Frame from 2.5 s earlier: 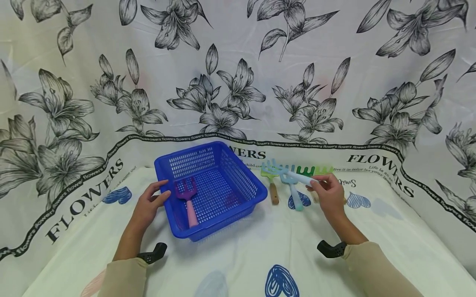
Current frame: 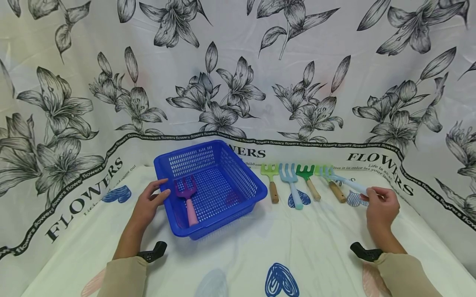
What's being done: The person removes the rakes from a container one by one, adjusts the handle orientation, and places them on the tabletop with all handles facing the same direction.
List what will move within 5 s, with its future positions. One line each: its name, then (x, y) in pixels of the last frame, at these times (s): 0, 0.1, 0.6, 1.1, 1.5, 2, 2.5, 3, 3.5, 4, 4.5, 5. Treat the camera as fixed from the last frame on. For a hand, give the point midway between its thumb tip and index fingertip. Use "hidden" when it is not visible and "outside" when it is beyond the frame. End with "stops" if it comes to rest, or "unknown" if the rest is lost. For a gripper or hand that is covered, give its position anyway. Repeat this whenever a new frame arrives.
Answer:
light blue toy rake: (345, 181) (347, 182) (354, 182) (354, 182) (354, 184) (356, 185) stops
right hand: (369, 189) (370, 189) (376, 190) (372, 191) (372, 196) (375, 204) (373, 208) (371, 208) (372, 208) (382, 203) (373, 194) (352, 187)

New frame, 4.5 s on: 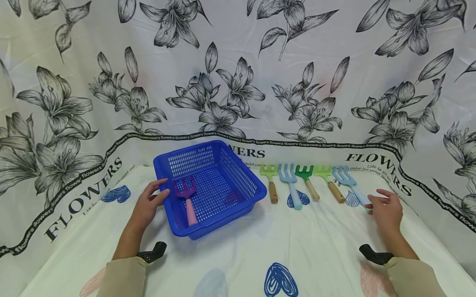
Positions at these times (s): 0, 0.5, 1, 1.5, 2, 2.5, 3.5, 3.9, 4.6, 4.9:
right hand: (372, 194) (351, 188) (327, 185) (307, 185) (287, 182) (267, 177) (228, 183) (208, 185) (187, 191) (181, 192)

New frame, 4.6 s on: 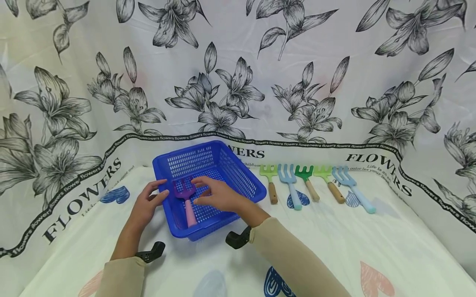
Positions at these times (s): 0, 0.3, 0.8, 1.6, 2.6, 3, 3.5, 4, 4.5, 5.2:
purple rake with pink handle: (187, 201) (187, 201) (187, 201) (187, 200) (193, 199) (194, 199) (196, 198) (195, 194) (194, 192) (193, 189)
right hand: (186, 192) (180, 193) (175, 208) (177, 216) (185, 213) (185, 218) (186, 216) (185, 206) (187, 203) (188, 190)

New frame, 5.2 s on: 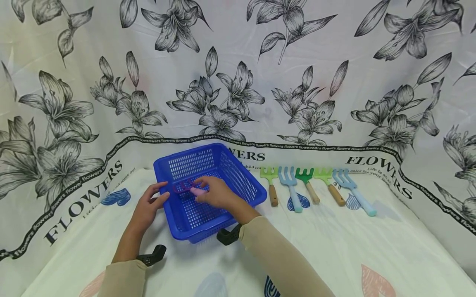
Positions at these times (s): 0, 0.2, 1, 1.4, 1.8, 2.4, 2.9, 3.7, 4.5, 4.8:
purple rake with pink handle: (193, 191) (193, 190) (195, 186) (196, 188) (199, 193) (213, 199) (236, 199) (267, 186) (295, 170) (309, 173)
right hand: (188, 192) (188, 191) (192, 181) (195, 176) (202, 179) (223, 186) (249, 186) (289, 174) (319, 165) (329, 170)

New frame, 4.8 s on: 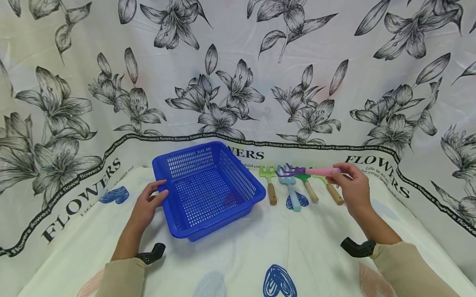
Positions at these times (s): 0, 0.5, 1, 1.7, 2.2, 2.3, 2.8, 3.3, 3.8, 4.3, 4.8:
purple rake with pink handle: (308, 172) (326, 177) (341, 177) (354, 180) (360, 182) (362, 183) (371, 184) (374, 185) (373, 187) stops
right hand: (328, 169) (340, 177) (353, 179) (367, 180) (373, 183) (375, 183) (384, 187) (390, 190) (390, 201) (392, 209) (391, 210)

